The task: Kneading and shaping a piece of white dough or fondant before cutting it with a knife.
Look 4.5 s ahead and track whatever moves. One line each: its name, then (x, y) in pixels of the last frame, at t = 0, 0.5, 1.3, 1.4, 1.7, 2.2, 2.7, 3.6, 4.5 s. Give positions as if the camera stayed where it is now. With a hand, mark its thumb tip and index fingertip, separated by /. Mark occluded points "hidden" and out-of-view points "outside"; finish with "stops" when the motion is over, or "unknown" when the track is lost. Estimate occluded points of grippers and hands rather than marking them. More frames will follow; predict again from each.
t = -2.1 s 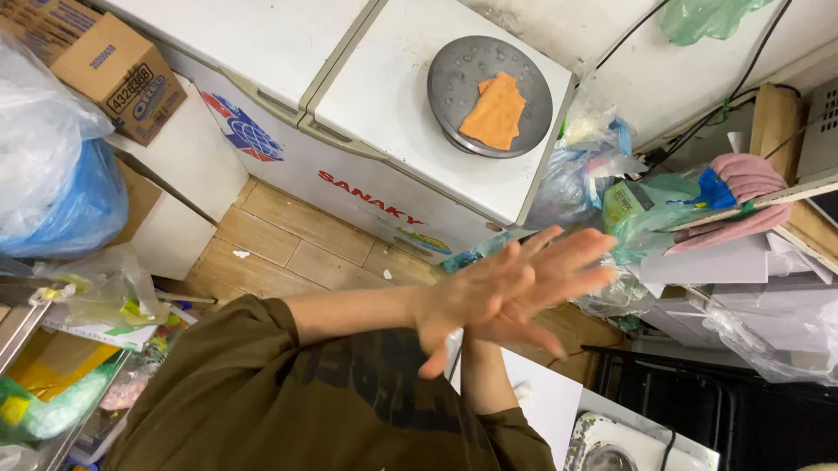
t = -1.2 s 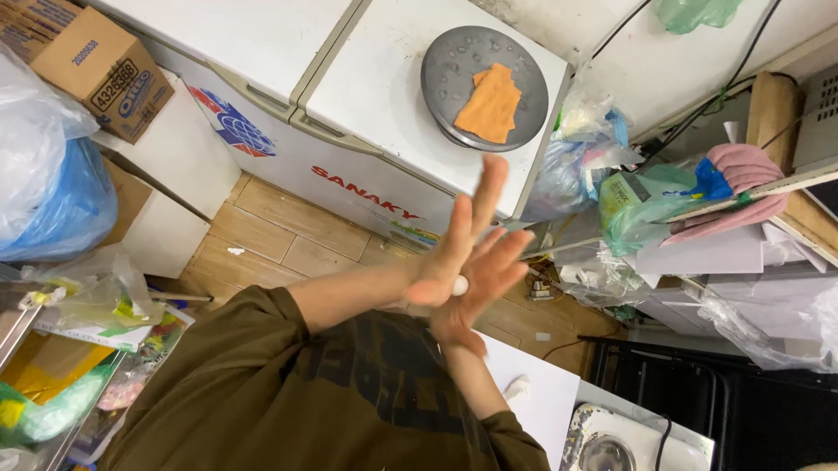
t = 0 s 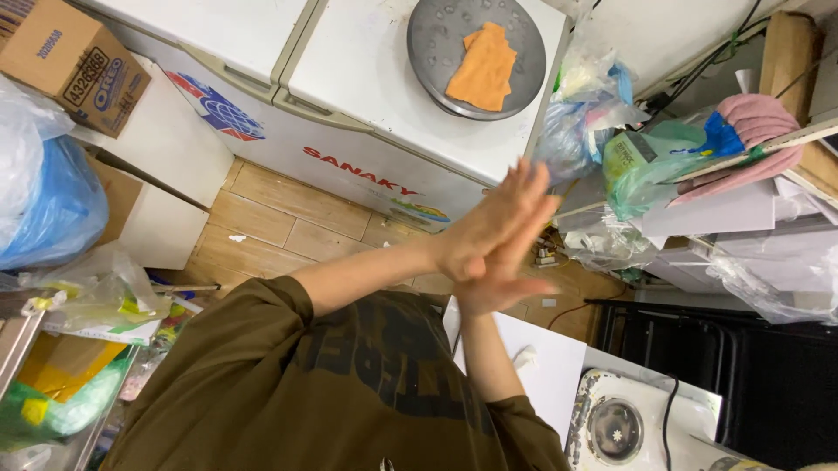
white dough piece: hidden hidden (504, 250) (503, 257) (495, 261) (491, 271) (482, 236) (474, 231) (467, 213)
left hand: (477, 272)/(528, 198) (499, 273)/(557, 204) (502, 267)/(528, 225) (498, 277)/(527, 240) (490, 275)/(516, 223) (490, 279)/(511, 248) (489, 236)/(489, 233) (481, 241)/(480, 227) (475, 216)/(465, 204)
right hand: (519, 280)/(532, 204) (586, 242)/(574, 173) (530, 254)/(496, 223) (524, 266)/(493, 238) (512, 266)/(480, 238) (499, 276)/(478, 252) (479, 253)/(475, 253) (456, 251)/(474, 224) (462, 225)/(462, 211)

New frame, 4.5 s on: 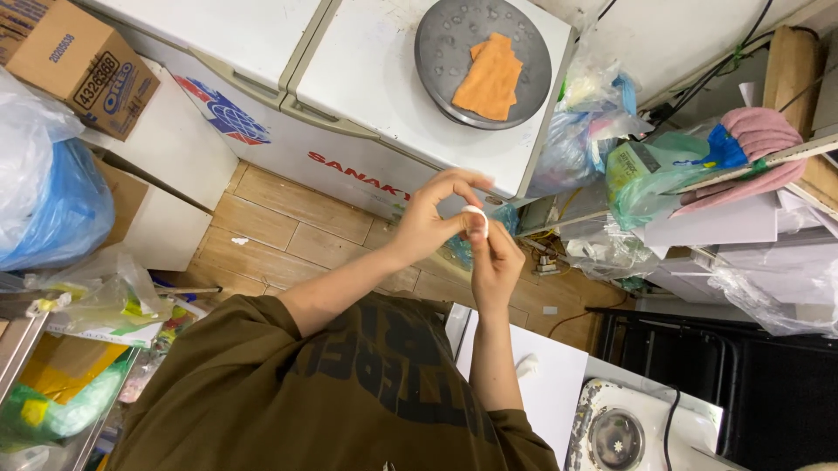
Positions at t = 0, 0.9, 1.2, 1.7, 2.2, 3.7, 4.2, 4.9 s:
white dough piece: (478, 218) (469, 232) (453, 222) (471, 229) (458, 232) (486, 280) (523, 299) (495, 241)
white dough lump: (526, 366) (526, 366) (526, 366) (526, 366) (526, 366) (526, 361) (482, 350) (487, 297)
left hand: (486, 222)/(476, 210) (470, 239)/(488, 224) (465, 201)/(459, 211) (479, 228)/(492, 195) (458, 199)/(461, 198) (495, 275)/(490, 288) (519, 321)/(529, 294) (494, 216)/(497, 242)
right hand: (472, 231)/(472, 216) (480, 242)/(467, 224) (454, 241)/(451, 232) (470, 244)/(472, 208) (454, 242)/(454, 237) (519, 365)/(536, 366) (510, 325)/(505, 319) (511, 292)/(494, 277)

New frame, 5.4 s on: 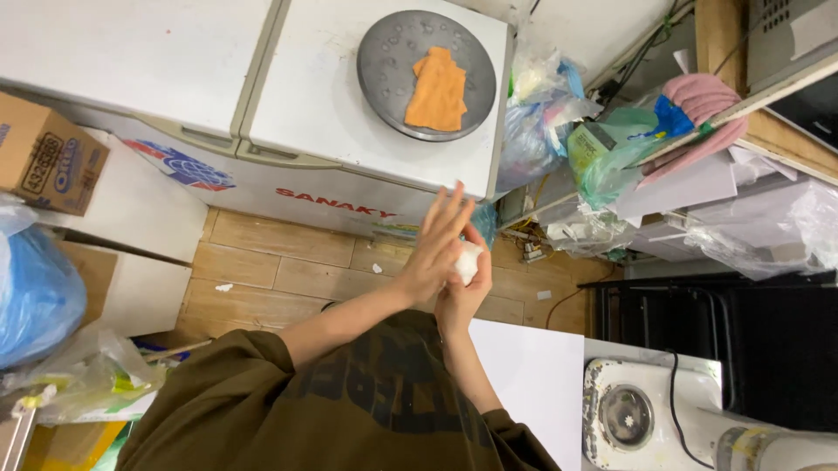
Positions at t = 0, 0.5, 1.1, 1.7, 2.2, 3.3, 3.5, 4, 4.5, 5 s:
white dough piece: (466, 263) (429, 232) (393, 222) (381, 215) (419, 225) (391, 219) (405, 218) (416, 216) (421, 237) (410, 233)
left hand: (457, 244)/(470, 201) (409, 217)/(400, 176) (394, 208)/(404, 206) (387, 167)/(384, 185) (394, 190)/(400, 193) (389, 155)/(380, 176) (373, 154)/(367, 175) (377, 212)/(411, 174) (410, 220)/(429, 233) (406, 182)/(410, 211)
right hand: (463, 276)/(474, 228) (450, 201)/(436, 206) (383, 239)/(394, 206) (378, 232)/(381, 232) (444, 208)/(449, 211) (394, 235)/(402, 225) (427, 240)/(429, 231) (404, 235)/(420, 205) (411, 244)/(400, 231) (381, 261)/(413, 201)

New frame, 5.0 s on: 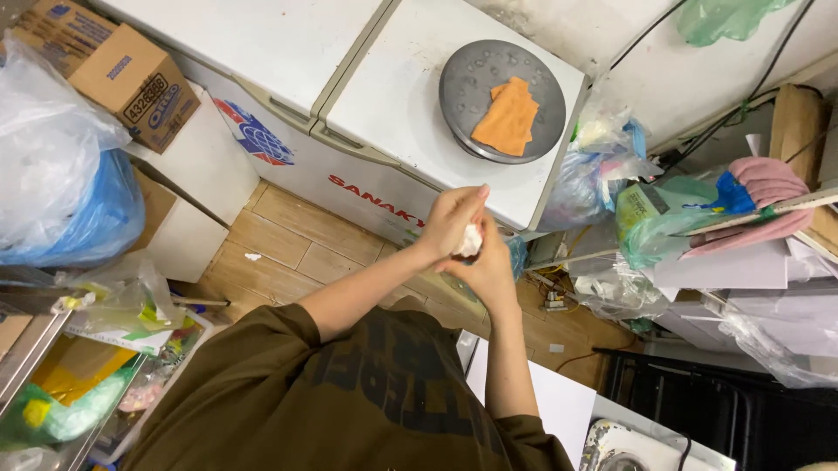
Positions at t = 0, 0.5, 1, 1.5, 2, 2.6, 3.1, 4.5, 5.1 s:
white dough piece: (469, 241) (467, 258) (483, 220) (450, 214) (473, 240) (467, 243) (468, 236) (492, 275) (466, 261)
left hand: (480, 192)/(473, 221) (475, 281)/(501, 255) (500, 212)/(496, 213) (447, 152)/(462, 168) (482, 252)/(503, 202) (473, 273)/(492, 205) (483, 232)/(481, 227) (487, 250)/(512, 245) (490, 208)/(476, 219)
right hand: (436, 259)/(478, 212) (456, 266)/(457, 253) (471, 239)/(477, 249) (457, 260)/(465, 269) (463, 267)/(460, 254) (475, 279)/(450, 257) (463, 245)/(452, 257) (466, 279)/(462, 256) (458, 275)/(460, 286)

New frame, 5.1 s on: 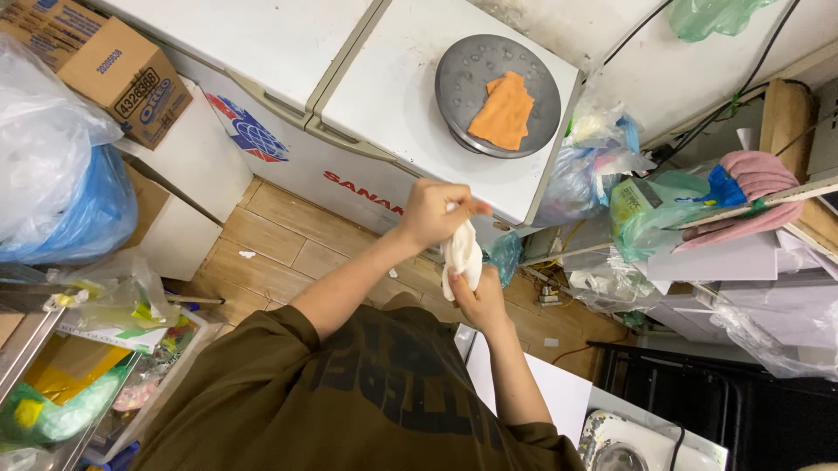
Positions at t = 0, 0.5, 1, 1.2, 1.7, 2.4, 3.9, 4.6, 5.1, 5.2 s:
white dough piece: (461, 255) (416, 208) (454, 260) (462, 281) (532, 262) (521, 253) (526, 260) (489, 259) stops
left hand: (485, 201)/(471, 213) (432, 162)/(423, 179) (474, 194)/(462, 201) (481, 207)/(473, 213) (518, 283)/(523, 238) (503, 250)/(515, 241) (503, 233)/(516, 243) (477, 277)/(491, 271) (491, 266)/(482, 268) (491, 264)/(478, 267)
right hand: (453, 270)/(455, 281) (577, 262)/(549, 263) (456, 276)/(461, 271) (474, 305)/(473, 292) (541, 282)/(563, 245) (526, 260)/(541, 252) (567, 276)/(553, 251) (447, 296)/(506, 211) (455, 302)/(504, 219) (454, 288)/(499, 220)

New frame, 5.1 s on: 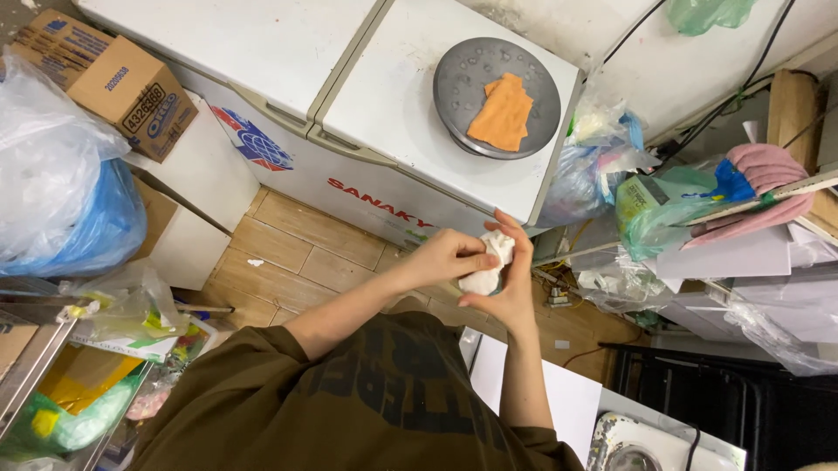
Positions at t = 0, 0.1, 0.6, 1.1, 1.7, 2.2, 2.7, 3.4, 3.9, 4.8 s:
white dough piece: (487, 263) (486, 263) (508, 259) (479, 259) (464, 219) (485, 240) (487, 256) (486, 229) (487, 237) (508, 317)
left hand: (492, 270)/(483, 272) (491, 268)/(479, 272) (485, 266)/(481, 232) (465, 266)/(491, 243) (472, 188)/(467, 197) (475, 206)/(490, 197) (503, 280)/(520, 253) (506, 233)/(465, 212) (485, 231)/(493, 209) (482, 236)/(496, 236)
right hand: (456, 307)/(502, 223) (455, 293)/(498, 224) (499, 264)/(514, 234) (460, 268)/(488, 226) (456, 236)/(465, 231) (506, 266)/(513, 254) (455, 274)/(491, 252) (465, 242)/(497, 219) (474, 244)/(497, 221) (501, 336)/(522, 314)

